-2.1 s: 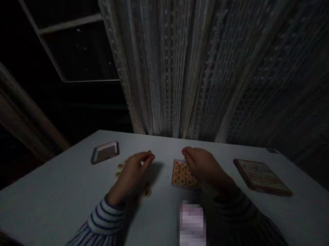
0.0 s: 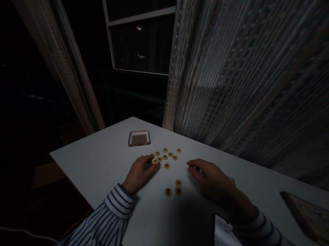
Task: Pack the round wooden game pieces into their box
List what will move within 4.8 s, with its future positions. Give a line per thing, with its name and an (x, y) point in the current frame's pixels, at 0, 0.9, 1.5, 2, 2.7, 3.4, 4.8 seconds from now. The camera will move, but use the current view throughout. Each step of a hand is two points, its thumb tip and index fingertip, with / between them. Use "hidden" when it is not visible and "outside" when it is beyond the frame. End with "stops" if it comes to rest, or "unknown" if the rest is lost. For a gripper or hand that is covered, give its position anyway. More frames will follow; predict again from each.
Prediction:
round wooden game piece: (155, 161) (182, 166) (212, 166) (211, 170) (213, 174) (215, 184) hidden
left hand: (157, 165)/(155, 158) (182, 169)/(178, 162) (210, 170)/(203, 161) (205, 169)/(206, 166) (209, 171)/(210, 173) (205, 170)/(203, 173) (205, 176)/(204, 177)
right hand: (191, 168)/(186, 165) (219, 171)/(211, 166) (224, 170)/(216, 165) (216, 173)/(210, 166) (210, 178)/(207, 172) (213, 189)/(209, 182) (212, 190)/(213, 193)

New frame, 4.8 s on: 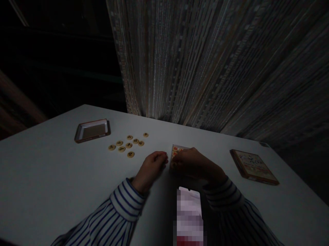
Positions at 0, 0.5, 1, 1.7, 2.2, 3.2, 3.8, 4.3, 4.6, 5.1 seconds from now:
round wooden game piece: (120, 143) (120, 143) (120, 143) (120, 143) (120, 143) (120, 143) (120, 143) (120, 143) (120, 143) (113, 137)
left hand: (168, 155)/(168, 155) (169, 154)/(168, 155) (168, 155)/(167, 155) (167, 159)/(167, 160) (168, 157)/(167, 159) (118, 136)/(119, 138) (108, 134)/(110, 135) (120, 143)/(120, 139) (120, 143)/(121, 141) (114, 136)/(114, 133)
right hand: (175, 166)/(177, 168) (175, 166)/(176, 168) (182, 147)/(181, 150) (182, 144)/(177, 140) (181, 143)/(176, 141) (170, 148)/(166, 145) (159, 148)/(154, 144) (151, 149)/(147, 144) (151, 148)/(148, 144) (149, 149)/(145, 145)

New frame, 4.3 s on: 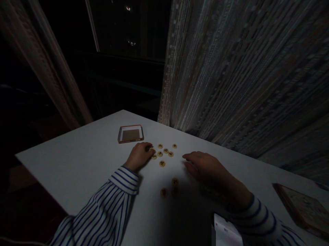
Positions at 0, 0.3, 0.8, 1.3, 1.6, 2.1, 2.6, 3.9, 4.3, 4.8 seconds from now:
round wooden game piece: (151, 150) (152, 150) (148, 143) (145, 138) (151, 141) (157, 146) (161, 148) (181, 153) (197, 150) (206, 152)
left hand: (154, 150)/(153, 146) (154, 150)/(153, 148) (151, 143)/(149, 140) (149, 138)/(146, 134) (153, 143)/(152, 137) (160, 149)/(158, 143) (166, 153)/(164, 145) (187, 160)/(187, 149) (203, 157)/(205, 148) (211, 158)/(209, 149)
right hand: (188, 163)/(182, 158) (188, 163)/(182, 157) (185, 163)/(179, 158) (185, 164)/(179, 159) (187, 166)/(181, 160) (198, 161)/(192, 156) (205, 160)/(199, 155) (215, 161)/(207, 153) (221, 160)/(212, 152) (220, 159)/(212, 151)

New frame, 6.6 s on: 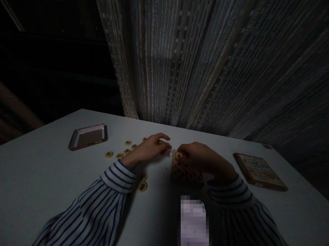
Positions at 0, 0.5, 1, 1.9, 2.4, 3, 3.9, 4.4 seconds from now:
left hand: (170, 145)/(171, 141) (168, 151)/(169, 149) (167, 152)/(169, 150) (166, 153)/(168, 150) (166, 149)/(167, 149) (160, 132)/(160, 136) (141, 148)/(140, 150) (119, 146)/(120, 147)
right hand: (181, 158)/(180, 156) (181, 162)/(179, 162) (182, 164)/(178, 165) (181, 163)/(178, 166) (183, 149)/(181, 152) (181, 143)/(174, 137) (177, 144)/(171, 140) (174, 147)/(168, 141)

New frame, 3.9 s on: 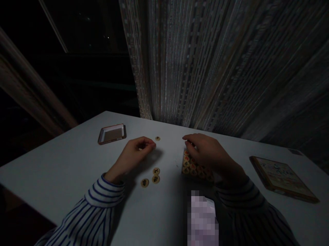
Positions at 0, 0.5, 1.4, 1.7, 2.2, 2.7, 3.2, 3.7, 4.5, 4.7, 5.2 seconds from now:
round wooden game piece: (128, 149) (128, 149) (128, 149) (127, 150) (127, 146) (129, 142) (133, 144) (148, 145) (182, 137) (185, 133) (187, 133)
left hand: (156, 144)/(155, 146) (137, 142)/(138, 143) (125, 140)/(125, 137) (130, 152)/(131, 145) (128, 149)/(130, 146) (132, 143)/(132, 140) (136, 146)/(137, 141) (151, 149)/(152, 142) (186, 142)/(185, 136) (190, 138)/(187, 131) (192, 138)/(190, 132)
right hand: (188, 143)/(182, 139) (185, 145)/(179, 139) (178, 143)/(174, 139) (161, 145)/(159, 141) (161, 146)/(158, 142) (169, 146)/(165, 142) (181, 150)/(176, 146) (187, 149)/(182, 145) (202, 144)/(195, 139) (203, 144)/(196, 138) (203, 142)/(197, 137)

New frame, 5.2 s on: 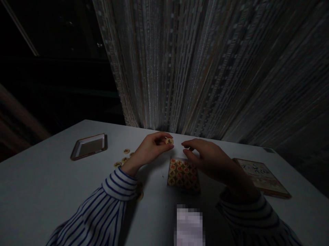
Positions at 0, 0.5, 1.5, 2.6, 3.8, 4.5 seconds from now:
round wooden game piece: (169, 141) (171, 146) (176, 150) (178, 162) (180, 169) hidden
left hand: (174, 146)/(173, 140) (176, 150)/(175, 144) (176, 148)/(180, 148) (174, 157)/(177, 154) (170, 159)/(172, 157) (170, 160)/(171, 158)
right hand: (185, 150)/(180, 145) (183, 152)/(177, 147) (179, 154)/(174, 146) (179, 164)/(179, 164) (185, 172)/(184, 176) (184, 173)/(183, 176)

